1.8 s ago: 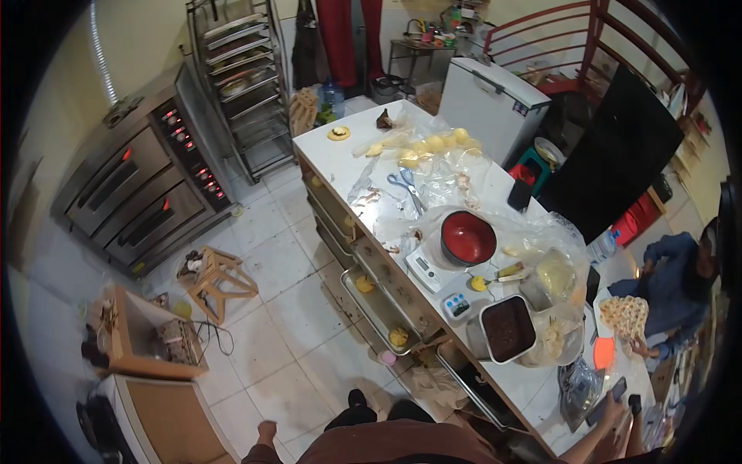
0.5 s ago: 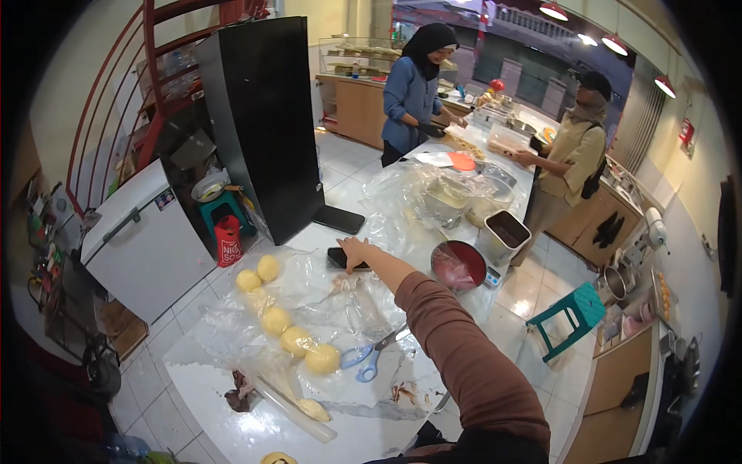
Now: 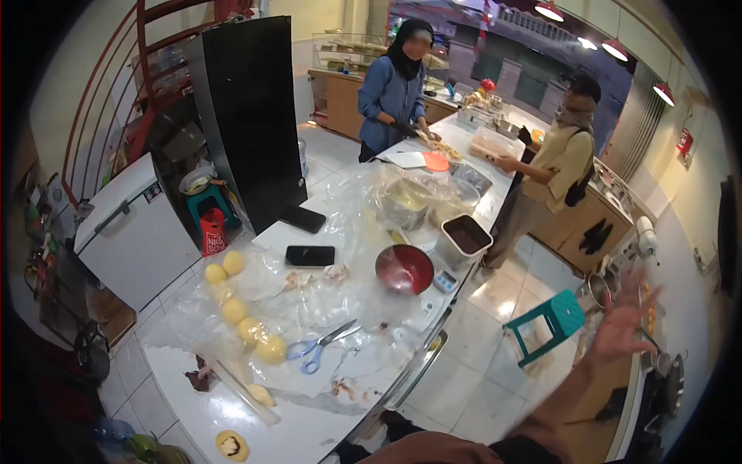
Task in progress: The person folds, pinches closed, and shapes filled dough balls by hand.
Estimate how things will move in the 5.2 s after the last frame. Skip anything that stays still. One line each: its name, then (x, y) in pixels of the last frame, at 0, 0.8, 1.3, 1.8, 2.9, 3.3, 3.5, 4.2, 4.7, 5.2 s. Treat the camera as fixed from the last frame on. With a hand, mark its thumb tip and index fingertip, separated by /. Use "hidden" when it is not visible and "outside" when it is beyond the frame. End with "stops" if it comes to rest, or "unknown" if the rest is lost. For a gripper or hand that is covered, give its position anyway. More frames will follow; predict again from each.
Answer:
filled yellow dough piece: (232, 445) (232, 445) (232, 445) (238, 434) (246, 436) (260, 440) (263, 430) (256, 441) (261, 439) (270, 443)
left hand: (217, 445)/(207, 439) outside outside/(196, 435) (247, 442)/(228, 428) (246, 446)/(236, 427) (248, 445)/(234, 424) (247, 435)/(232, 415) (251, 443)/(239, 421) (256, 443)/(253, 428) (262, 450)/(256, 431)
right hand: (655, 358)/(668, 310) (578, 367)/(562, 351) (291, 453)/(277, 401) (254, 440)/(236, 414) (259, 439)/(248, 423) (273, 436)/(263, 418) (278, 422)/(274, 402) (261, 444)/(251, 429) (273, 445)/(267, 427) (282, 443)/(274, 430)

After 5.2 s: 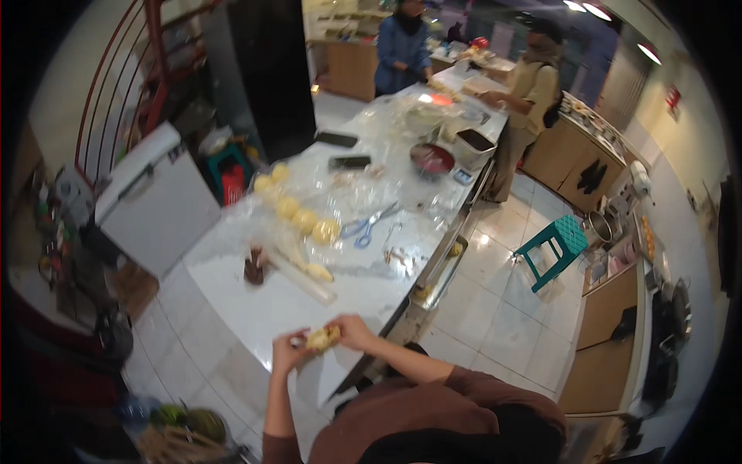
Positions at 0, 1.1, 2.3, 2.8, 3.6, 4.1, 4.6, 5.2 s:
filled yellow dough piece: (322, 338) (321, 344) (337, 352) (372, 348) (465, 311) (406, 343) (404, 340) (406, 328)
left hand: (315, 348)/(308, 328) (315, 344)/(315, 337) (319, 343)/(330, 333) (354, 334)/(373, 333) (450, 299)/(461, 296) (385, 338)/(403, 326) (383, 326)/(406, 322) (392, 310)/(411, 309)
right hand: (334, 337)/(326, 323) (332, 340)/(325, 333) (346, 346)/(343, 337) (387, 346)/(383, 336) (516, 269)/(504, 249) (646, 173)/(614, 182) (569, 148)/(560, 178) (647, 179)/(613, 197)

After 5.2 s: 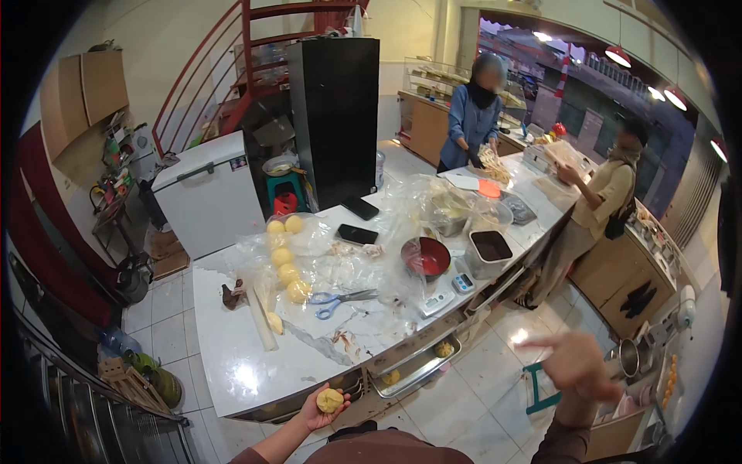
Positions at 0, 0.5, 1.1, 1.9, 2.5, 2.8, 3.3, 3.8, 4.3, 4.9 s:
filled yellow dough piece: (329, 400) (351, 402) (381, 412) (399, 397) (431, 392) (442, 397) (445, 405) (436, 421) (416, 421) (351, 388)
left hand: (327, 380)/(341, 388) (347, 382)/(363, 392) (379, 392)/(396, 400) (387, 383)/(403, 380) (427, 391)/(436, 374) (432, 388)/(448, 388) (435, 396)/(448, 390) (424, 407)/(441, 405) (407, 415)/(419, 405) (338, 383)/(357, 382)
right hand: (632, 397)/(574, 395) (450, 397)/(435, 389) (389, 414)/(388, 404) (410, 395)/(407, 390) (443, 393)/(447, 386) (454, 400)/(457, 390) (454, 412)/(460, 400) (450, 423)/(453, 417) (428, 424)/(428, 417) (354, 391)/(353, 386)

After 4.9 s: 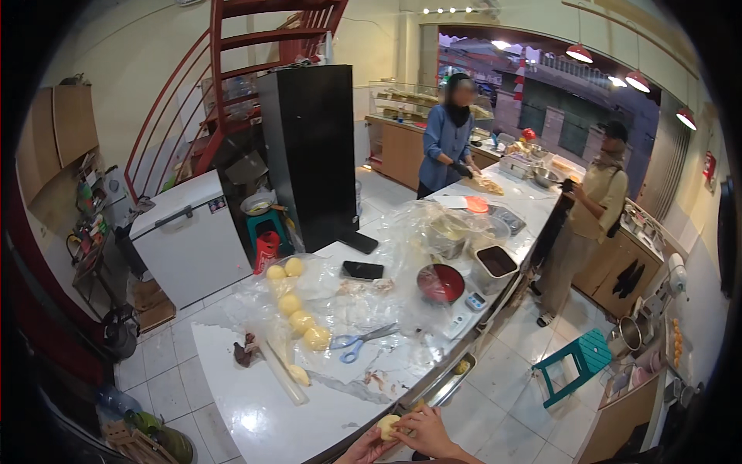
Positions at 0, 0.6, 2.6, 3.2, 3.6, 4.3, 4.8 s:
filled yellow dough piece: (390, 427) (368, 427) (297, 381) (257, 427) (282, 421) (420, 388) (434, 380)
left hand: (374, 425)/(390, 420) (356, 418)/(374, 411) (282, 379)/(293, 366) (243, 427)/(255, 417) (268, 414)/(278, 404) (405, 385)/(412, 377) (422, 380)/(424, 369)
right hand: (397, 430)/(395, 425) (379, 426)/(375, 418) (669, 396)/(674, 386) (598, 366)/(599, 353) (607, 150)/(607, 126) (430, 388)/(426, 381) (447, 379)/(442, 371)

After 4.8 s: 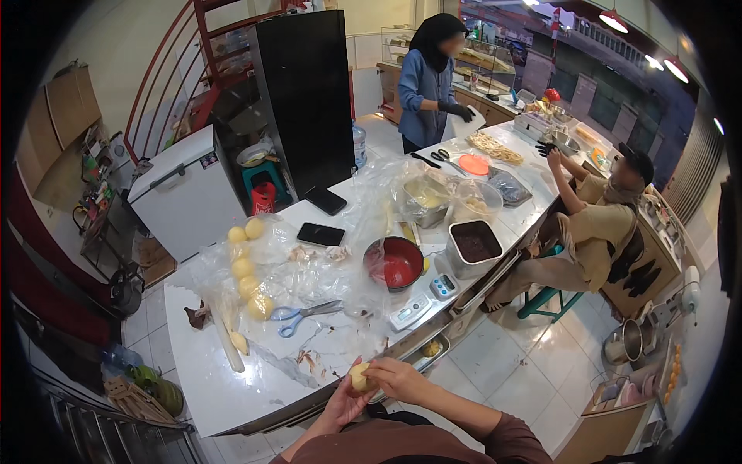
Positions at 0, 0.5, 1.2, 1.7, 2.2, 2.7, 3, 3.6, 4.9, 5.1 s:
filled yellow dough piece: (362, 376) (374, 374) (351, 399) (272, 454) outside (427, 433) (473, 377) (485, 333) (471, 337) (467, 338)
left hand: (348, 373)/(360, 358) (372, 380)/(367, 355) (336, 391)/(355, 380) (266, 446)/(285, 435) (328, 458)/(348, 463) (429, 423)/(440, 414) (467, 364)/(480, 370) (472, 326)/(483, 323) (456, 332)/(465, 321) (453, 337)/(459, 325)
right hand: (374, 379)/(368, 371) (390, 372)/(392, 364) (357, 403)/(360, 394) (275, 461)/(275, 455) outside (435, 433)/(441, 429) (481, 379)/(485, 374) (493, 333)/(494, 328) (480, 334)/(480, 329) (479, 330)/(481, 324)

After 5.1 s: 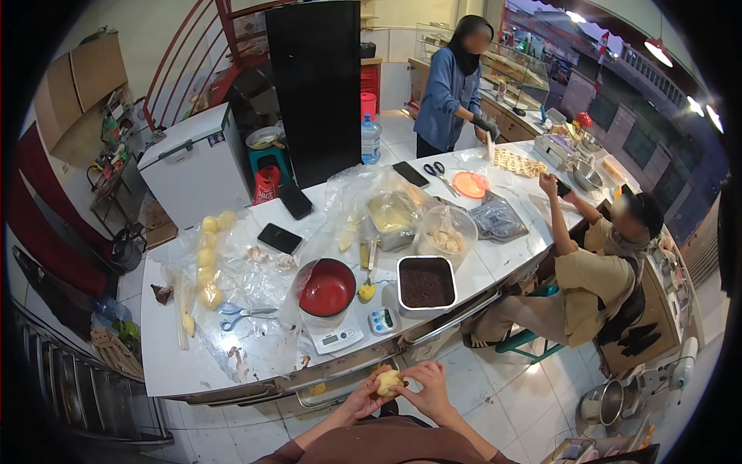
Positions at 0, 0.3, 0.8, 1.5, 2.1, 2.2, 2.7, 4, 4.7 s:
filled yellow dough piece: (388, 383) (387, 377) (370, 370) (354, 368) (370, 365) (373, 368) (401, 378) (372, 401) (248, 406)
left hand: (375, 377)/(391, 364) (380, 375)/(388, 356) (359, 370)/(368, 353) (340, 359)/(351, 349) (358, 356)/(375, 348) (356, 359)/(372, 348) (389, 367)/(404, 356) (364, 401)/(367, 381) (241, 398)/(255, 393)
right hand: (400, 380)/(402, 376) (398, 379)/(399, 373) (358, 441)/(331, 430) outside (400, 328)/(420, 243) (434, 281)/(461, 226) (408, 378)/(409, 369) (382, 398)/(383, 387) (251, 406)/(252, 396)

